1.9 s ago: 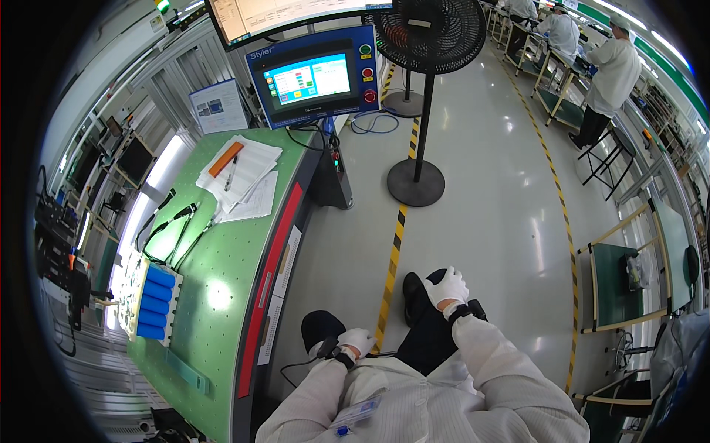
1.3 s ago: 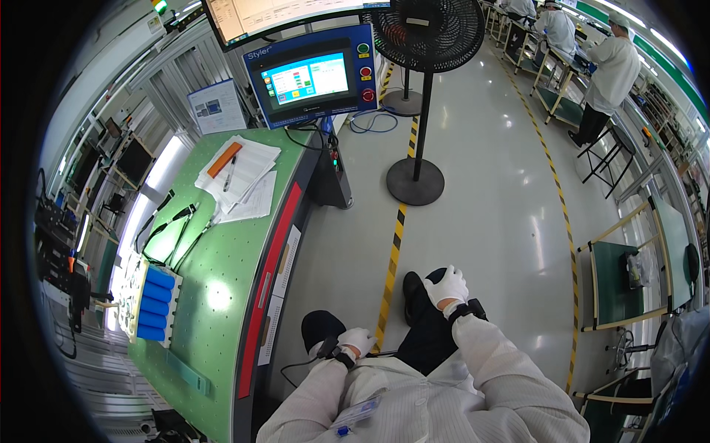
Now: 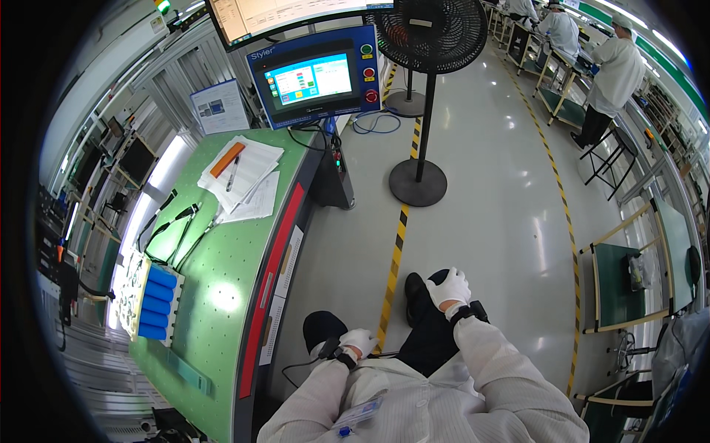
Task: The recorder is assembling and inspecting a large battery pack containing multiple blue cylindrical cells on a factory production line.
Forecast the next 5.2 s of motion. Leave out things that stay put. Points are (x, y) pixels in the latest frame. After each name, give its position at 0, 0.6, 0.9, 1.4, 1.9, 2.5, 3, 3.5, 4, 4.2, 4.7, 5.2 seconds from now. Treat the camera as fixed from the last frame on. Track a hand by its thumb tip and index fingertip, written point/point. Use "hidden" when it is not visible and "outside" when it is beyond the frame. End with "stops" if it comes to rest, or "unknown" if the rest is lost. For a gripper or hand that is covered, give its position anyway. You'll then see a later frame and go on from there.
battery pack with blue cells and black cables: (152, 299) (152, 299) (152, 299) (152, 299) (152, 299) (152, 299) (152, 299) (152, 299) (152, 299) (152, 299) (170, 310) (175, 307)
left hand: (378, 340)/(369, 341) (378, 341)/(370, 340) (378, 341)/(370, 340) (378, 342)/(370, 341) (370, 349)/(362, 350) (315, 363)/(321, 360) (220, 384)/(222, 381) (122, 343)/(128, 341) (125, 304)/(128, 311) (119, 305)/(129, 318) (158, 342)/(148, 341) (152, 346)/(136, 340)
right hand: (430, 283)/(455, 272) (431, 283)/(456, 271) (432, 283)/(457, 269) (423, 278)/(449, 260) (403, 274)/(422, 254) (389, 234)/(402, 228) (246, 224)/(254, 209) (142, 228)/(144, 221) (143, 242)/(144, 243) (139, 240)/(141, 239) (167, 260)/(164, 249) (166, 241)/(149, 224)

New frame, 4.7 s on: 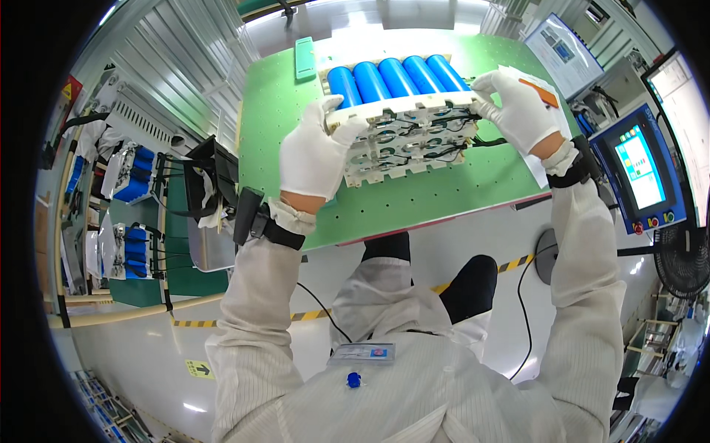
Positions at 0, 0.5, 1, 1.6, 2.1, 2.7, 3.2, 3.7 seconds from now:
white printed paper sheet: (537, 168) (537, 168) (537, 168) (537, 168) (537, 168) (537, 168) (538, 160) (579, 124)
left hand: (356, 122)/(334, 102) (326, 108)/(308, 78) (332, 94)/(334, 71) (327, 96)/(335, 84) (315, 142)/(342, 108) (420, 48)/(401, 37) (430, 55)/(428, 38) outside
right hand: (475, 100)/(480, 88) (479, 81)/(477, 47) (451, 70)/(447, 64) (484, 86)/(484, 81) (503, 142)/(516, 132) (534, 167)/(557, 158) (557, 178)/(556, 172) (586, 176)/(582, 163)

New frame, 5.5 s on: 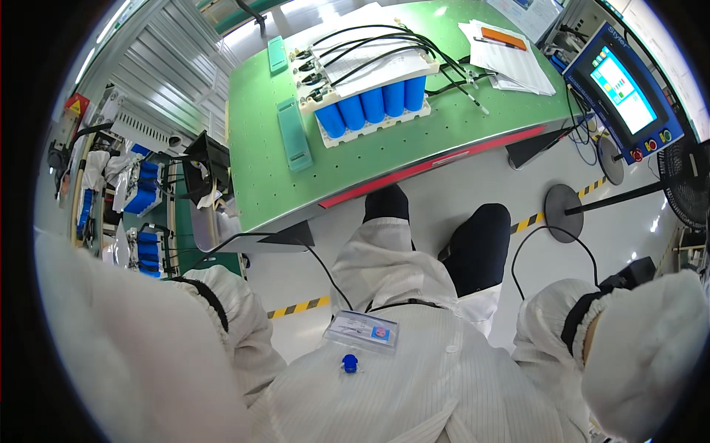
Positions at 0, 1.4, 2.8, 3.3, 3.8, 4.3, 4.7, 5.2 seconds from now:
battery pack with blue cells and black cables: (364, 83) (357, 95) (390, 57) (608, 226) outside outside outside outside
white printed paper sheet: (368, 52) (368, 52) (386, 76) (605, 237) outside outside outside outside

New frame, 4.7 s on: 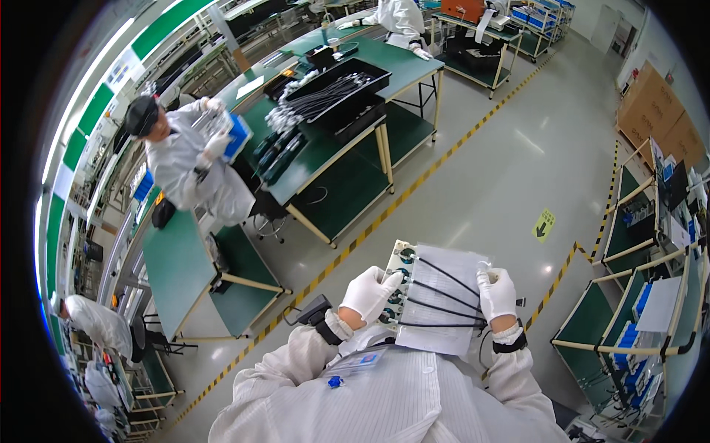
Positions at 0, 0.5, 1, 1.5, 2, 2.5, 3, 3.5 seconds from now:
battery pack with blue cells and black cables: (436, 297) (476, 176) (455, 91) (412, 70) (387, 67) (381, 54) stops
white printed paper sheet: (443, 299) (482, 166) (458, 79) (418, 57) (392, 55) (380, 40) stops
left hand: (397, 275)/(386, 287) (451, 148)/(439, 161) (434, 67)/(425, 80) (389, 58)/(386, 68) (366, 56)/(361, 69) (360, 50)/(351, 55) (444, 63)/(438, 64) (450, 109)/(446, 114)
right hand: (478, 270)/(487, 274) (511, 164)/(517, 175) (486, 87)/(490, 96) (431, 64)/(436, 70) (402, 58)/(407, 67) (402, 55)/(407, 58) (406, 63)/(402, 66) (409, 126)/(402, 132)

